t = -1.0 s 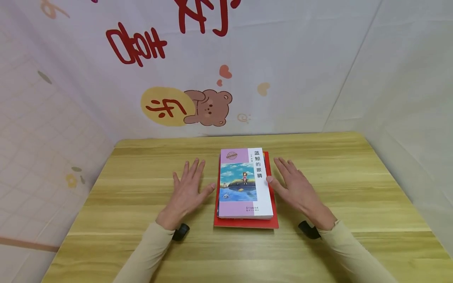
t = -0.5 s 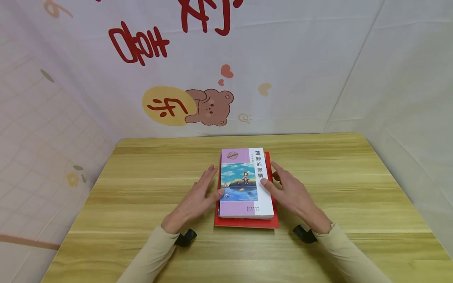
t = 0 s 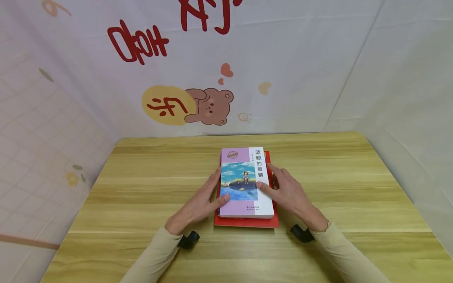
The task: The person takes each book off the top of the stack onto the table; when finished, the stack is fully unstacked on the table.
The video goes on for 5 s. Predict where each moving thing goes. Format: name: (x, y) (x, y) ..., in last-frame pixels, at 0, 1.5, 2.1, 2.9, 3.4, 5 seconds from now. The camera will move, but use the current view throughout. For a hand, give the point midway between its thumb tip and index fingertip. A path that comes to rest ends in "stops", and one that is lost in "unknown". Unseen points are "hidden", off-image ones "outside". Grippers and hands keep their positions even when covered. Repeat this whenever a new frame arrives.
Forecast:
pink and white book with whale cover: (246, 182) (263, 177) (274, 174) (304, 162) (326, 158) (353, 157)
right hand: (263, 175) (277, 171) (290, 167) (324, 158) (351, 155) (373, 154)

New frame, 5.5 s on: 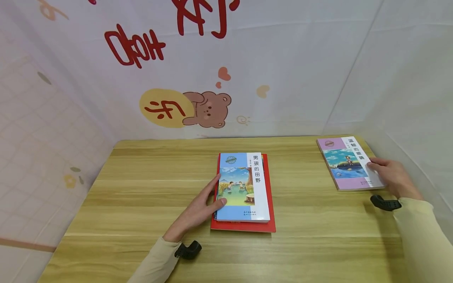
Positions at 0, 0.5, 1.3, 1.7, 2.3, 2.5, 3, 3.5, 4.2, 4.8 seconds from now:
blue and white book with countryside cover: (242, 186) (242, 186) (242, 186) (242, 186) (242, 186) (242, 186) (243, 189) (247, 190) (252, 193) (256, 194)
right hand: (376, 161) (379, 162) (334, 168) (308, 176) (280, 185) (276, 186) (270, 187) (267, 188) (268, 189) (271, 189)

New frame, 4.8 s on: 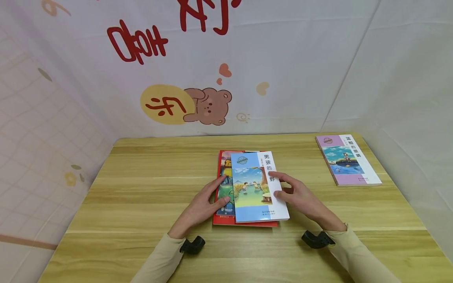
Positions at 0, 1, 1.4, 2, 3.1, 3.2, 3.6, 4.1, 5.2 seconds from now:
blue and white book with countryside cover: (259, 186) (283, 171) (292, 170) (303, 163) (307, 157) (307, 157) (304, 157) (302, 158) (301, 160)
right hand: (272, 184) (300, 168) (310, 168) (322, 160) (325, 152) (324, 151) (321, 151) (318, 153) (323, 156)

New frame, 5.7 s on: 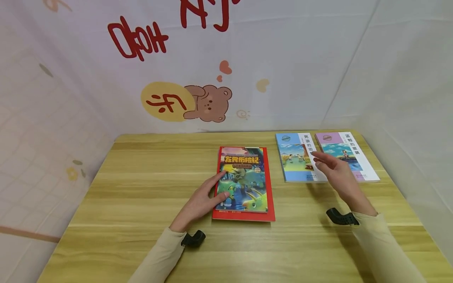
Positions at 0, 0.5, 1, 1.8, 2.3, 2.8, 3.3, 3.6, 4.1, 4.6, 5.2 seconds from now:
green cartoon dragon book: (242, 179) (242, 179) (242, 179) (242, 179) (242, 179) (242, 180) (246, 181) (248, 181) (254, 183) (263, 186) (275, 186)
right hand: (317, 157) (300, 165) (288, 169) (273, 177) (268, 179) (266, 177) (264, 175) (264, 175) (268, 177) (277, 179) (290, 178)

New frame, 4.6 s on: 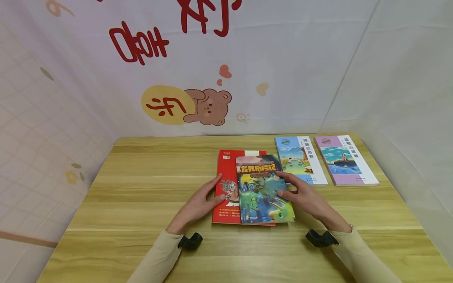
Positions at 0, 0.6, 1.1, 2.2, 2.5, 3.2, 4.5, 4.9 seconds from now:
green cartoon dragon book: (263, 189) (275, 189) (285, 191) (319, 194) (333, 197) (354, 205) (376, 219) (378, 221)
right hand: (277, 182) (290, 181) (302, 182) (339, 186) (354, 188) (377, 197) (395, 212) (398, 215)

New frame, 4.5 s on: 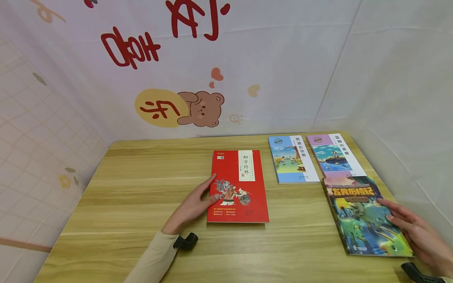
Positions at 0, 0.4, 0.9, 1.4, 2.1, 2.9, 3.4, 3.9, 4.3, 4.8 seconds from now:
red book with white title label: (238, 185) (238, 185) (238, 185) (238, 185) (238, 185) (238, 185) (232, 183) (226, 183) (219, 186) (206, 186)
left hand: (217, 187) (217, 187) (217, 187) (217, 188) (216, 187) (217, 186) (215, 186) (210, 186) (202, 188) (187, 188)
right hand: (384, 207) (386, 209) (387, 209) (393, 209) (371, 191) (298, 184) (274, 181) (260, 183) (257, 186) (256, 187)

